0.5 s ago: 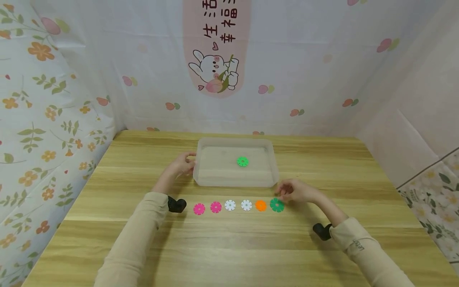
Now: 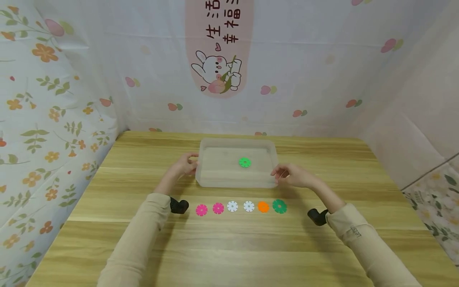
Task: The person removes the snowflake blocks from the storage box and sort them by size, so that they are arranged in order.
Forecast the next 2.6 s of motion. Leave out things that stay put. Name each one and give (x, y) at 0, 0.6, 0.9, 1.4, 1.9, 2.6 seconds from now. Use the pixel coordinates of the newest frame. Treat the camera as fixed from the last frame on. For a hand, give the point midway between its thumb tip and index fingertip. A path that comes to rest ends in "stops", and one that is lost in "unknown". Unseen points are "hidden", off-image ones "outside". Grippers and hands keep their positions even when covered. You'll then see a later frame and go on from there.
light green snowflake block: (245, 163) (245, 163) (245, 163) (244, 162) (244, 163) (256, 164)
right hand: (277, 180) (259, 161) (253, 157) (248, 159) (247, 162) (260, 162)

